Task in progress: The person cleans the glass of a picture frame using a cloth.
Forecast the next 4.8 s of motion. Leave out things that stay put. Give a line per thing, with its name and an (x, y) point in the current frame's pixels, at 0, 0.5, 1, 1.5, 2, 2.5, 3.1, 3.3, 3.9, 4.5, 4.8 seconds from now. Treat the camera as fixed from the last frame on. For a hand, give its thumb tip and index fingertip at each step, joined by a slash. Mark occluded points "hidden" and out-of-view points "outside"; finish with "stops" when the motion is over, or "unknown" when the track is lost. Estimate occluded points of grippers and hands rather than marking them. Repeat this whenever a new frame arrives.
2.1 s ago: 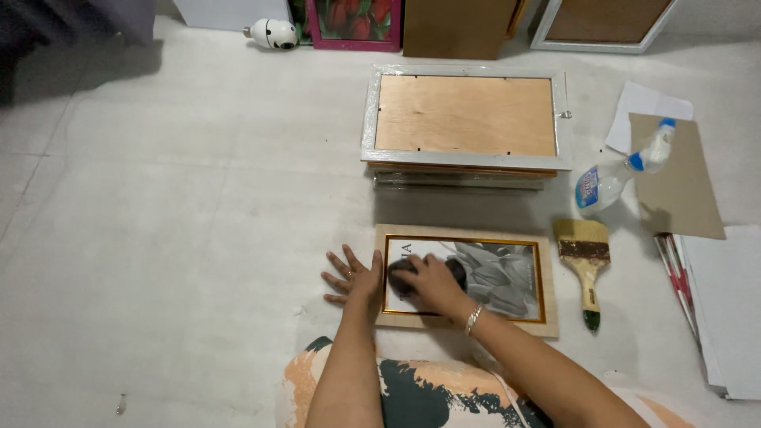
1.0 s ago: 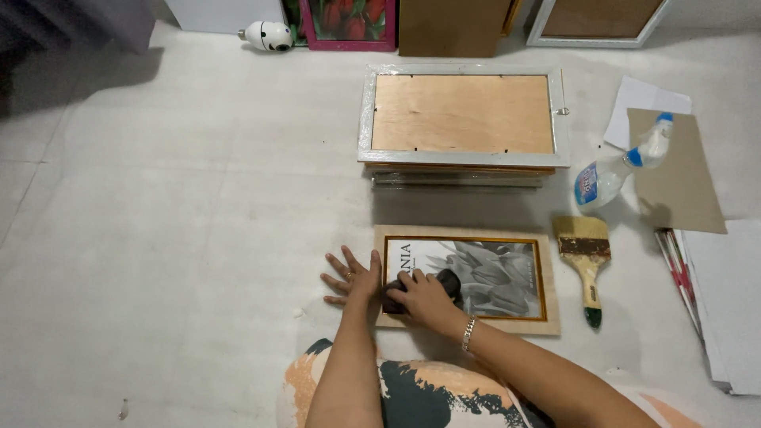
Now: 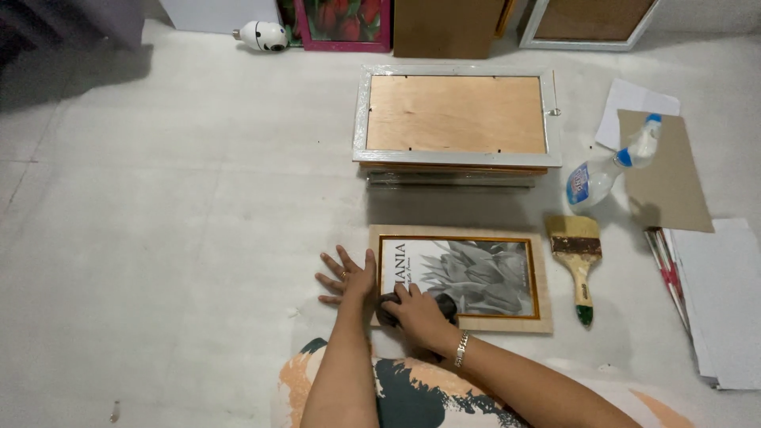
black cleaning cloth: (417, 309) (532, 313) (509, 311) (414, 292) (534, 286) (409, 283) (529, 272) (526, 273) (407, 261) (530, 272) (535, 280)
right hand: (399, 320)/(385, 304) (512, 324)/(498, 306) (485, 328)/(474, 304) (394, 309)/(383, 281) (512, 285)/(517, 254) (378, 289)/(380, 263) (503, 266)/(509, 243) (500, 265)/(508, 244) (384, 264)/(385, 242) (501, 267)/(504, 243) (509, 265)/(527, 251)

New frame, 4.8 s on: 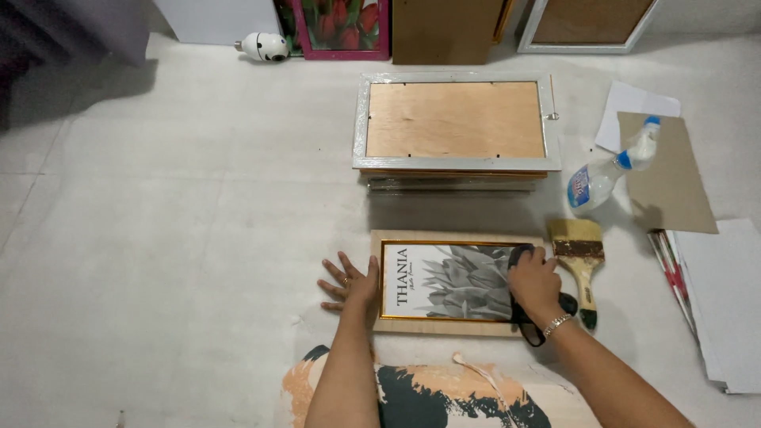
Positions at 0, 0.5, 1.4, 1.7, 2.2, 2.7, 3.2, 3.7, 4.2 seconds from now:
black cleaning cloth: (539, 285) (435, 278) (512, 299) (421, 296) (544, 304) (426, 294) (544, 307) (424, 296) (419, 272)
right hand: (512, 270)/(530, 256) (408, 279)/(416, 252) (493, 299)/(491, 273) (405, 295)/(401, 274) (516, 306)/(510, 278) (409, 302)/(398, 280) (528, 317)/(508, 297) (406, 315)/(395, 302) (403, 287)/(390, 265)

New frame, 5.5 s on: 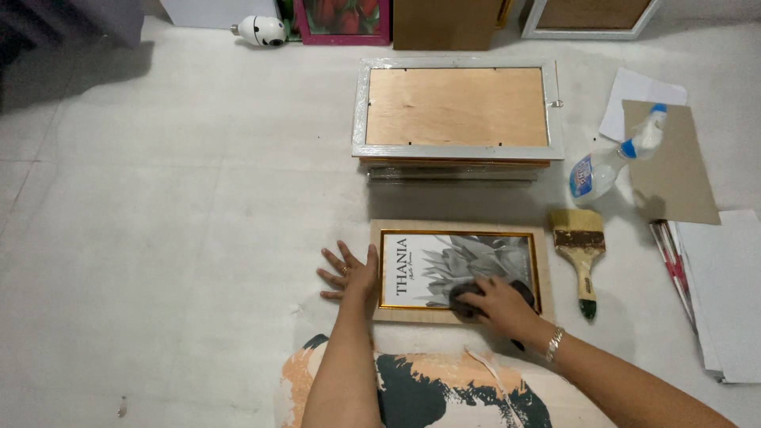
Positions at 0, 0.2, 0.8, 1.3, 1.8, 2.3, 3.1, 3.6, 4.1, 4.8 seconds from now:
black cleaning cloth: (490, 298) (526, 268) (508, 294) (528, 306) (533, 249) (532, 296) (496, 266) (450, 297) (436, 290) (420, 295)
right hand: (483, 313)/(462, 291) (513, 276)/(499, 254) (493, 307)/(475, 284) (514, 314)/(497, 291) (520, 252)/(506, 230) (513, 302)/(501, 281) (483, 270)/(467, 251) (432, 314)/(419, 293) (421, 310)/(406, 288) (407, 311)/(389, 290)

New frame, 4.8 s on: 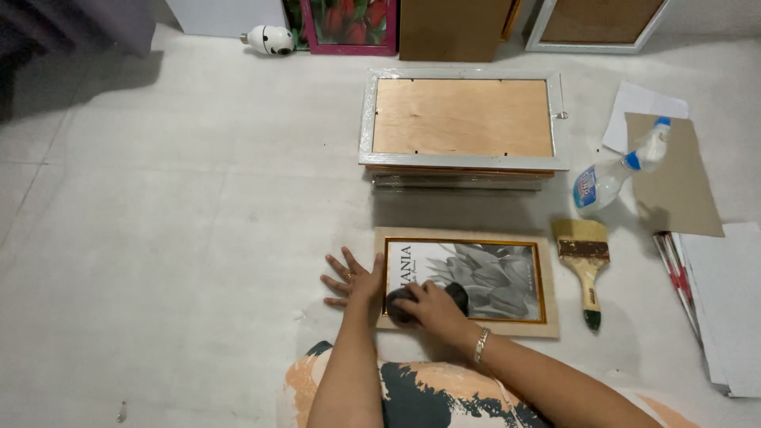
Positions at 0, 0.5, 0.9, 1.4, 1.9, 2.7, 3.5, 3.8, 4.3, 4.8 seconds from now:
black cleaning cloth: (427, 303) (432, 263) (422, 296) (420, 256) (423, 302) (469, 276) (514, 266) (527, 320) (547, 283) (550, 275)
right hand: (414, 319)/(397, 297) (413, 274)/(403, 251) (398, 318)/(389, 297) (397, 261)/(392, 238) (403, 317)/(391, 294) (454, 284)/(439, 263) (500, 271)/(488, 246) (517, 327)/(493, 304) (534, 282)/(519, 262) (532, 269)/(529, 249)

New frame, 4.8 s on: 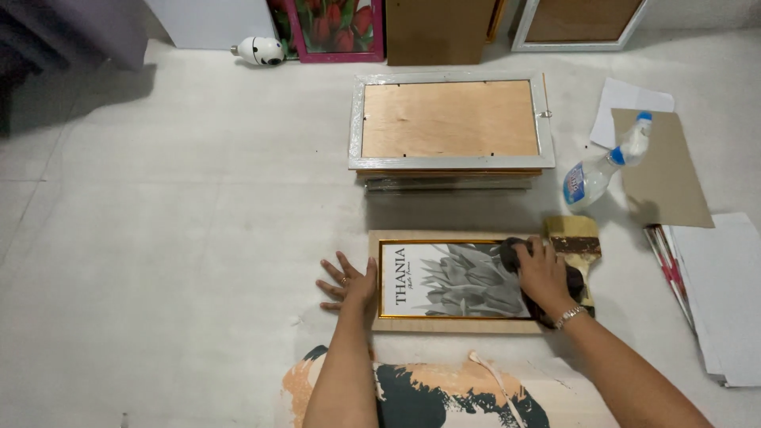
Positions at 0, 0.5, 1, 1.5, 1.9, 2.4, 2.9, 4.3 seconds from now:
black cleaning cloth: (540, 271) (449, 268) (484, 275) (473, 289) (439, 301) (490, 290) (465, 295) (558, 303)
left hand: (374, 259)/(337, 254) (374, 260)/(338, 255) (371, 263)/(335, 256) (378, 279)/(372, 267) (343, 280)/(355, 275) (357, 273)/(369, 272) (358, 273)/(369, 274) (352, 272)/(369, 275)
right hand: (523, 265)/(518, 246) (432, 269)/(426, 243) (464, 282)/(459, 256) (450, 289)/(453, 263) (415, 307)/(410, 290) (463, 295)/(463, 277) (442, 307)/(434, 290) (530, 329)/(519, 311)

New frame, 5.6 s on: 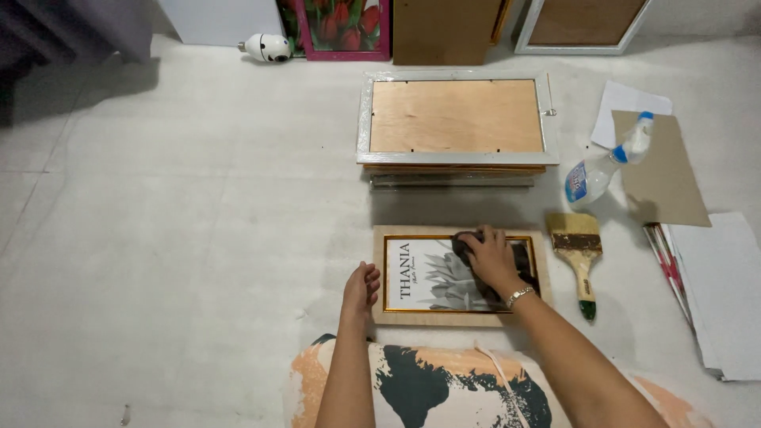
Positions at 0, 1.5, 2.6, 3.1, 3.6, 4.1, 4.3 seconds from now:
black cleaning cloth: (490, 256) (453, 252) (427, 290) (451, 258) (423, 289) (423, 261) (425, 293)
right hand: (469, 256)/(462, 238) (433, 264)/(419, 246) (409, 302)/(394, 278) (429, 261)/(420, 240) (404, 309)/(389, 289) (398, 272)/(394, 248) (403, 310)/(391, 288)

